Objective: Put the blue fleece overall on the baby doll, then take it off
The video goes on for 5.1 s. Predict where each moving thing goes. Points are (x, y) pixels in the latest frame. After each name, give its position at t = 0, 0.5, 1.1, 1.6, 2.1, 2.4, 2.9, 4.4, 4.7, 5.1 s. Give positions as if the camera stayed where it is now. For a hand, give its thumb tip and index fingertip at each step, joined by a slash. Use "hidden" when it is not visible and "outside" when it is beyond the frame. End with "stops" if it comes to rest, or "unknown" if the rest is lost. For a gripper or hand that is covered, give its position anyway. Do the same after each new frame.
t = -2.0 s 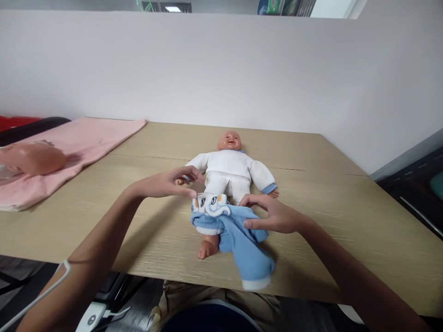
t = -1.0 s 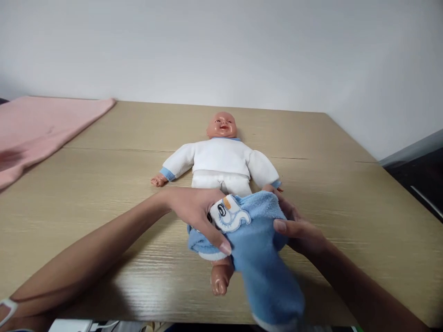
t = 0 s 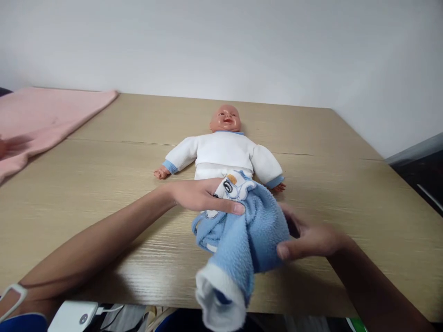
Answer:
blue fleece overall: (246, 232) (248, 240) (248, 220) (245, 219) (249, 218) (257, 243) (260, 258) (261, 252) (259, 242) (254, 228)
left hand: (248, 214)/(238, 220) (204, 246)/(234, 223) (248, 216)/(247, 217) (224, 211)/(227, 211) (254, 221)/(250, 216) (246, 232)/(249, 218) (240, 240)/(248, 221) (249, 241)/(257, 218) (243, 242)/(250, 241) (246, 222)/(247, 215)
right hand: (276, 254)/(246, 219) (293, 218)/(277, 222) (271, 230)/(248, 235) (272, 256)/(239, 217) (261, 210)/(264, 210) (258, 243)/(255, 246) (261, 272)/(261, 259) (257, 253)/(264, 243) (270, 243)/(278, 224) (269, 232)/(264, 228)

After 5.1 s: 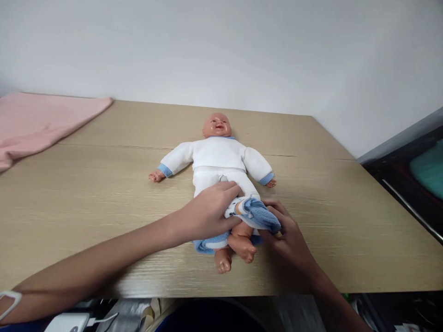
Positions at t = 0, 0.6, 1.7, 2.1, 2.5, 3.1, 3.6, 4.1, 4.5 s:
blue fleece overall: (246, 219) (237, 222) (227, 217) (228, 208) (233, 212) (228, 200) (227, 199) (222, 190) (225, 194)
left hand: (239, 215)/(239, 208) (229, 228)/(220, 210) (201, 210)/(203, 207) (198, 188)/(197, 188) (217, 219)/(211, 194) (202, 175)/(199, 177) (208, 171)/(203, 173) (204, 163)/(202, 168) (202, 169)/(207, 170)
right hand: (259, 223)/(255, 219) (261, 219)/(258, 217) (243, 210)/(245, 197) (247, 177)/(250, 179) (244, 181)/(240, 177) (238, 167)/(239, 169) (240, 167)/(242, 171) (238, 163)/(240, 167) (248, 161)/(239, 165)

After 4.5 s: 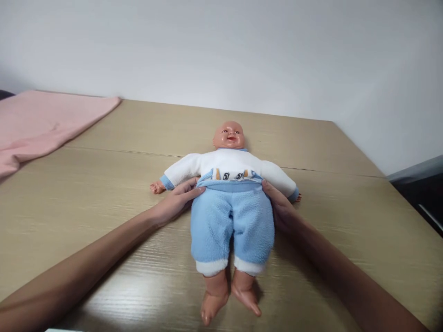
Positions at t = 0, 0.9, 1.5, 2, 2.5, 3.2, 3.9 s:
blue fleece overall: (232, 214) (228, 205) (231, 206) (230, 205) (231, 208) (241, 210) (234, 205)
left hand: (208, 186)/(213, 185) (217, 172)/(210, 179) (207, 174)/(209, 176) (209, 172)/(212, 170) (202, 186)/(203, 183) (209, 202)/(215, 194) (199, 181)/(208, 174)
right hand: (260, 178)/(249, 179) (245, 174)/(247, 177) (259, 178)/(252, 174) (256, 181)/(250, 177) (261, 198)/(256, 187) (262, 181)/(263, 198) unknown

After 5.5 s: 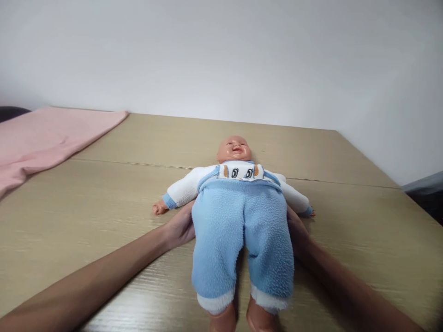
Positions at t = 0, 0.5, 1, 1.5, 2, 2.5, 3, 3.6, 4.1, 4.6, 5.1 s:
blue fleece overall: hidden (240, 223) (246, 227) (246, 229) (244, 226) (243, 225) (243, 226) (247, 230) (242, 227) stops
baby doll in white top: hidden (238, 183) (241, 186) (242, 190) (240, 189) (240, 189) (242, 194) (244, 193) (238, 192) stops

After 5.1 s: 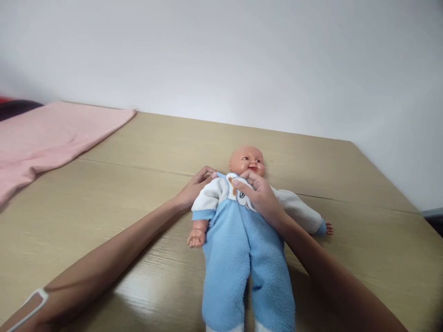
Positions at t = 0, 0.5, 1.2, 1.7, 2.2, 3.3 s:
blue fleece overall: (248, 247) (247, 247) (249, 243) (247, 239) (243, 244) (239, 240)
left hand: (221, 175)/(215, 178) (231, 170)/(227, 174) (218, 195)/(223, 184) (219, 192)/(217, 180) (281, 205)/(276, 191) (298, 223)/(293, 215)
right hand: (232, 180)/(239, 185) (234, 180)/(244, 186) (243, 182)/(248, 188) (283, 202)/(286, 204) (300, 225)/(310, 210) (280, 212)/(279, 200)

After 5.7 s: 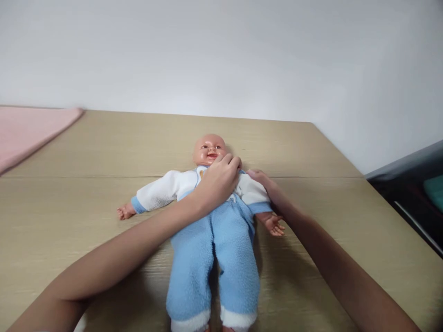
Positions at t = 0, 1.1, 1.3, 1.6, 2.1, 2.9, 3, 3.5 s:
blue fleece overall: (214, 235) (214, 241) (214, 236) (214, 232) (214, 237) (213, 241) (213, 241) (208, 247)
left hand: (235, 167)/(239, 169) (226, 198)/(227, 190) (218, 203)/(220, 194) (217, 202)/(220, 194) (225, 202)/(234, 198) (256, 195)/(258, 185) (254, 192)/(255, 181) (231, 160)/(221, 163)
right hand: (243, 175)/(244, 175) (242, 215)/(252, 211) (247, 196)/(251, 199) (243, 198)/(243, 199) (270, 203)/(280, 181) (270, 215)/(283, 195) (269, 207)/(277, 193) (245, 222)/(246, 205)

